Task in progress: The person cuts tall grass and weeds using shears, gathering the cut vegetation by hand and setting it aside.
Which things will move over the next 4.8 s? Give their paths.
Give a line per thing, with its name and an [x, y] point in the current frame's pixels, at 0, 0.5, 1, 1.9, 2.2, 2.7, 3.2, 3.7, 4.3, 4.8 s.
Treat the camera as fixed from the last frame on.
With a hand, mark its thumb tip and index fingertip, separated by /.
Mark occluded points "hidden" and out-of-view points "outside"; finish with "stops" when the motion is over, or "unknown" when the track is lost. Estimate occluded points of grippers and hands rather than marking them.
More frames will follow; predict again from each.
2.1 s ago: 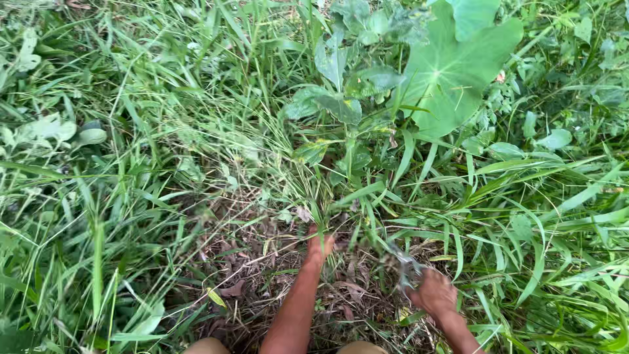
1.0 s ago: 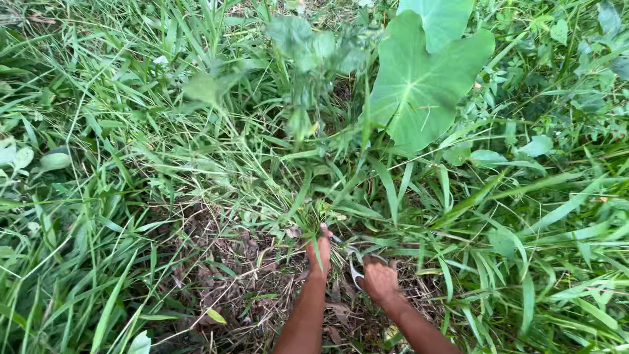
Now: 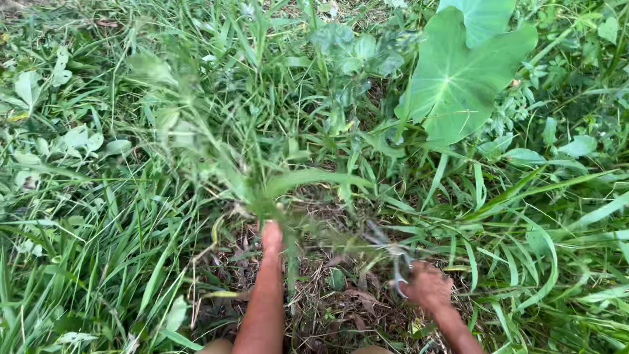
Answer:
metal shears: [394, 251] [381, 210] [351, 221] [348, 230] [375, 245] [329, 230] [336, 249] [297, 248] [337, 287] [328, 265]
bunch of grass and leafy weeds: [236, 172] [286, 176] [284, 172] [257, 179] [245, 184] [246, 194] [225, 205] [223, 213] [198, 193] [228, 203]
left hand: [281, 213]/[275, 207] [325, 209]/[321, 208] [327, 200]/[325, 198] [290, 211]/[294, 208] [288, 214]/[287, 212] [285, 224]/[284, 220] [251, 229]/[251, 226] [262, 234]/[261, 230] [219, 215]/[219, 214] [231, 252]/[247, 243]
right hand: [398, 288]/[405, 279] [376, 231]/[401, 215] [354, 238]/[364, 212] [360, 255]/[364, 244] [384, 272]/[398, 255] [344, 253]/[343, 240] [350, 276]/[356, 258] [310, 265]/[310, 251] [340, 323]/[356, 309] [318, 292]/[336, 286]

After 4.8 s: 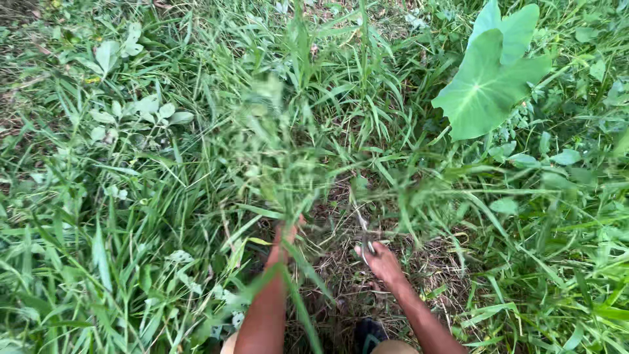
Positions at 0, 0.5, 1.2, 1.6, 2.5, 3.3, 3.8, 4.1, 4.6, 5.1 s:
metal shears: [364, 232] [317, 231] [311, 229] [263, 262] [273, 304] [263, 287] [274, 296] [264, 278] [175, 327] outside
bunch of grass and leafy weeds: [283, 177] [283, 183] [274, 190] [203, 199] [154, 236] [158, 235] [158, 236] [160, 235] [133, 271] outside
left hand: [284, 217]/[295, 213] [305, 228]/[306, 226] [293, 228]/[305, 228] [220, 254]/[216, 258] [179, 284]/[164, 290] [179, 286]/[166, 289] [180, 285]/[166, 292] [178, 288]/[152, 290] [153, 336]/[151, 339] outside
right hand: [357, 251]/[368, 251] [314, 239]/[321, 249] [303, 228]/[311, 243] [262, 267]/[272, 280] [278, 300]/[279, 329] [262, 276]/[262, 299] [275, 304]/[272, 324] [263, 279]/[265, 295] [162, 334]/[183, 340] outside

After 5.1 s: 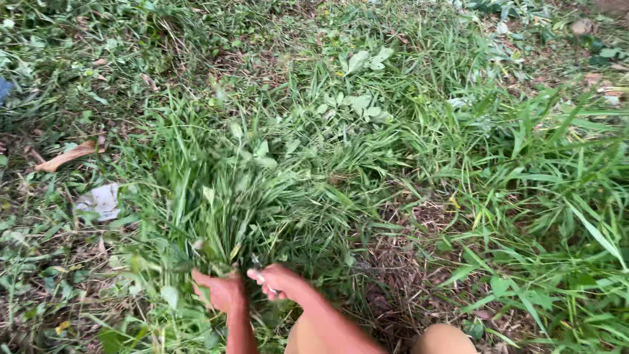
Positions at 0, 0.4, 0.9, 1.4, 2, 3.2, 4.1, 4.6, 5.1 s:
metal shears: [258, 272] [347, 259] [439, 266] outside hidden outside outside [581, 341] outside
bunch of grass and leafy weeds: [224, 216] [238, 200] [238, 200] hidden hidden hidden hidden hidden hidden
bunch of long grass: hidden hidden hidden hidden hidden [535, 255] [543, 270] [529, 276] [514, 255]
left hand: [235, 265]/[197, 273] [271, 268]/[266, 238] [421, 268]/[419, 253] [485, 328]/[483, 311] [508, 339]/[476, 291] [578, 313]/[572, 311] [563, 304]/[557, 323] [540, 300]/[544, 304] [524, 279]/[527, 293]
right hand: [252, 272]/[263, 285] [344, 258]/[348, 275] [442, 284]/[435, 300] outside outside outside outside outside outside

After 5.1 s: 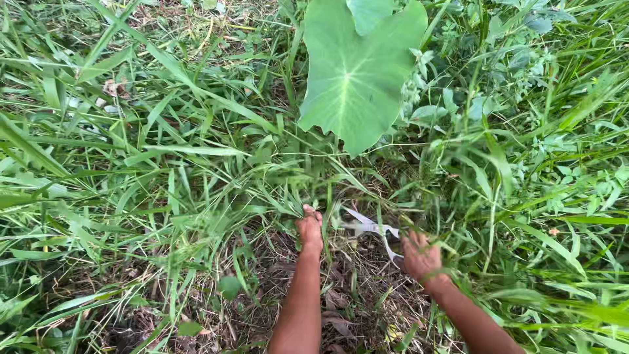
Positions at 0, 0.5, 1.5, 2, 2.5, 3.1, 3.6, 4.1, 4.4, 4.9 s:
metal shears: [375, 228] [363, 220] [347, 229] [367, 234] [342, 210] [342, 248] [317, 243] [373, 215] [340, 199] [343, 214]
bunch of long grass: [285, 192] [297, 200] [276, 199] [257, 186] [271, 190] [240, 193] [218, 189] [241, 207] [259, 192] [268, 175]
left hand: [306, 205]/[317, 214] [317, 214]/[327, 222] [292, 213]/[304, 217] [275, 207]/[284, 206] [296, 208]/[304, 211] [260, 207]/[269, 208] [244, 201]/[250, 198] [277, 236]/[275, 241] [299, 217]/[284, 213] [308, 184]/[303, 188]
right hand: [395, 259]/[401, 232] [374, 246]/[378, 231] [341, 252]/[351, 239] [376, 267]/[387, 244] [352, 230]/[360, 229] [358, 274]/[366, 247] [326, 270]/[340, 265] [381, 243]/[395, 225] [355, 222]/[360, 203] [356, 246]/[367, 222]

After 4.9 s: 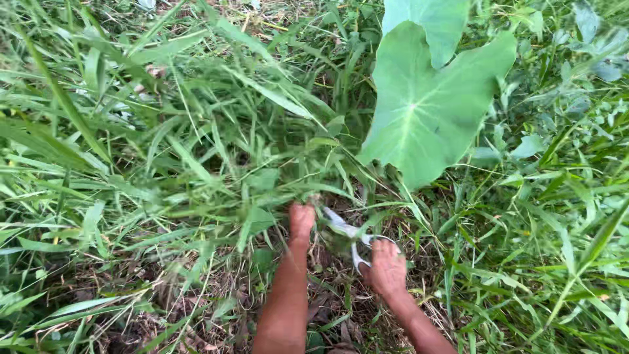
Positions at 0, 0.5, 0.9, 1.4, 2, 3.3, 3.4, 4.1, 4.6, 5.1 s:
metal shears: [352, 232] [325, 218] [324, 227] [315, 224] [343, 214] [358, 201] [356, 202] [341, 208] [311, 211] [320, 206]
bunch of long grass: [275, 182] [267, 183] [264, 187] [247, 188] [201, 166] [278, 161] [278, 158] [219, 169] [241, 183] [194, 193]
left hand: [316, 195]/[310, 198] [297, 198]/[298, 203] [293, 202]/[293, 206] [271, 206]/[272, 209] [235, 181]/[231, 184] [318, 172]/[312, 172] [318, 173]/[313, 173] [248, 190]/[255, 191] [264, 202]/[275, 210] [239, 232]/[235, 236]
right hand: [362, 268]/[376, 244] [329, 249]/[351, 235] [334, 243]/[334, 241] [328, 249]/[330, 249] [340, 245]/[362, 221] [365, 223]/[377, 210] [356, 213]/[364, 193] [351, 229]/[357, 229] [322, 238]/[331, 223] [338, 232]/[345, 214]

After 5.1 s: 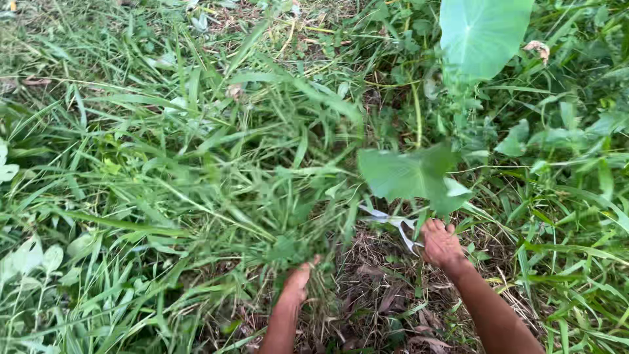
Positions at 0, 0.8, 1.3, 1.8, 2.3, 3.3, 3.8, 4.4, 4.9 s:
metal shears: [395, 220] [388, 219] [368, 242] [402, 227] [368, 210] [378, 251] [373, 241] [320, 259] [345, 242]
bunch of long grass: [265, 216] [306, 169] [294, 186] [279, 186] [286, 178] [247, 242] [252, 200] [229, 220] [212, 185]
left hand: [314, 254]/[309, 256] [330, 203]/[349, 179] [329, 209]/[336, 218] [312, 207]/[309, 214] [318, 203]/[322, 208] [293, 282]/[296, 278] [295, 243]/[294, 241] [275, 237]/[280, 237] [232, 240]/[226, 236]
right hand: [419, 249]/[425, 228] [390, 247]/[405, 223] [368, 264]/[372, 262] [412, 257]/[430, 232] [367, 235]/[370, 235] [397, 269]/[403, 252] [395, 272]/[401, 242] [342, 273]/[340, 275] [367, 274]/[376, 245]

